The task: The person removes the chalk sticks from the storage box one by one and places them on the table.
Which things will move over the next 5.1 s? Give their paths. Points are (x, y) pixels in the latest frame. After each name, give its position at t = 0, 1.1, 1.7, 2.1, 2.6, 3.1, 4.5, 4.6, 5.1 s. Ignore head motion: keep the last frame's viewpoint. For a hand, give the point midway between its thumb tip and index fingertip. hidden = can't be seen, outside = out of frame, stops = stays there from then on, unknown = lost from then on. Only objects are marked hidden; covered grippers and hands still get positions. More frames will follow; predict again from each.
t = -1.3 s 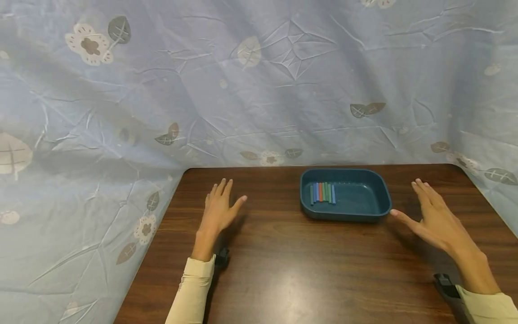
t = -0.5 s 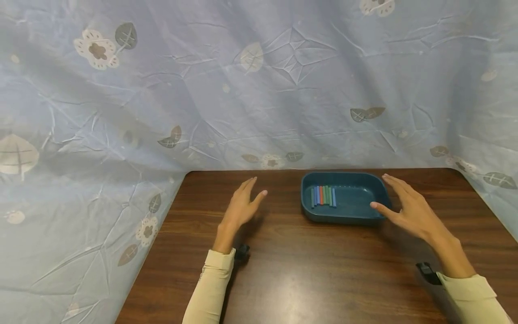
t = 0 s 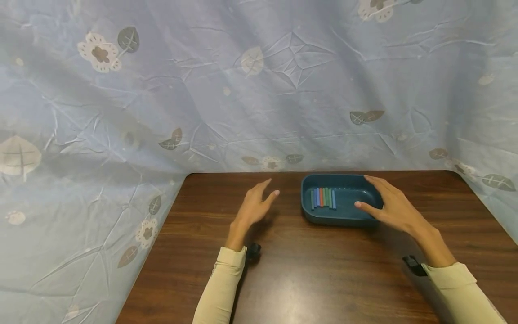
left hand: (274, 184) (296, 188) (301, 193) stops
right hand: (360, 190) (345, 192) (337, 193) (332, 193) (332, 194) (331, 198) (331, 193) (330, 193) (323, 203)

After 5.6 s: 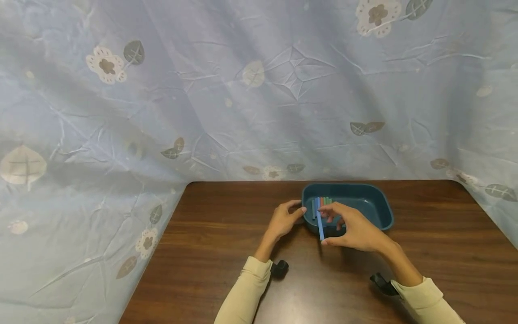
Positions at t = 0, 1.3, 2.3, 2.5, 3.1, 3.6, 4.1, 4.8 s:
light blue chalk stick: (321, 226) (315, 249) (314, 257) stops
right hand: (318, 225) (313, 248) (311, 256) (311, 256) (312, 247) (314, 235) (322, 214) (330, 204)

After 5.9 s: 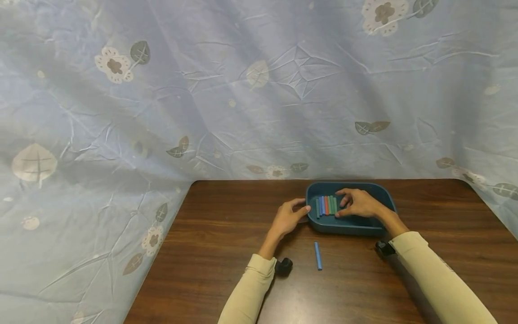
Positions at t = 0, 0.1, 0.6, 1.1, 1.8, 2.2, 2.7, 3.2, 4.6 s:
light green chalk stick: (335, 206) (335, 206) (335, 206) (335, 205) (329, 205) (328, 211) (326, 225) (323, 238) (323, 256)
right hand: (334, 204) (334, 204) (334, 206) (334, 203) (328, 204) (326, 211) (325, 224) (322, 237) (320, 254)

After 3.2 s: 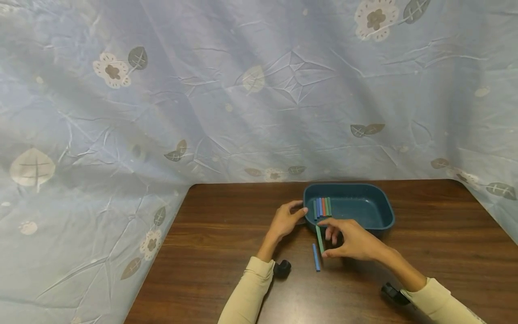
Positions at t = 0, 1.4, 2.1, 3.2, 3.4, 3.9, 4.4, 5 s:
light green chalk stick: (320, 239) (320, 257) stops
right hand: (319, 238) (318, 255) (316, 256) (316, 247) (317, 243) (318, 231) (319, 218) (325, 205)

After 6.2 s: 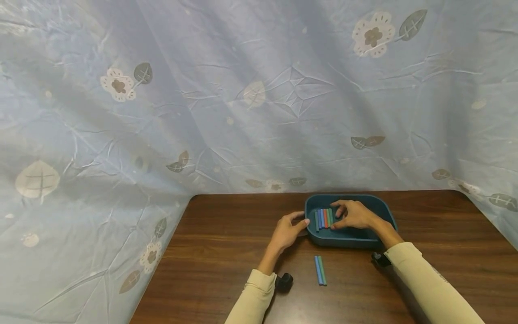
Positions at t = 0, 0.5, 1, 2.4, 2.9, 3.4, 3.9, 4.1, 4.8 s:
dark green chalk stick: (332, 217) (331, 219) (332, 218) (330, 224) (329, 232) (326, 249) (324, 262) (325, 265) (326, 271)
right hand: (329, 216) (329, 218) (329, 217) (329, 223) (327, 231) (324, 248) (322, 259) (322, 262) (323, 268)

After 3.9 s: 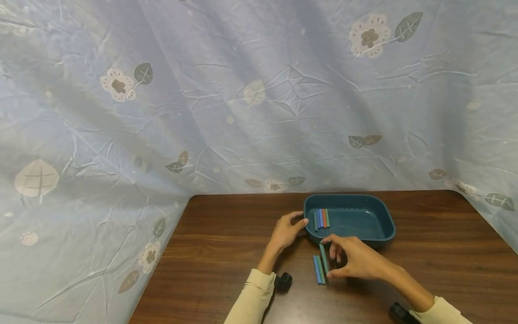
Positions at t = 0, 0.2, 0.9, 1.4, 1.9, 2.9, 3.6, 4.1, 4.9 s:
dark green chalk stick: (324, 259) (324, 263) (325, 269) stops
right hand: (322, 257) (322, 260) (322, 266) (321, 269) (321, 270) (320, 258) (321, 230) (323, 217) (326, 216)

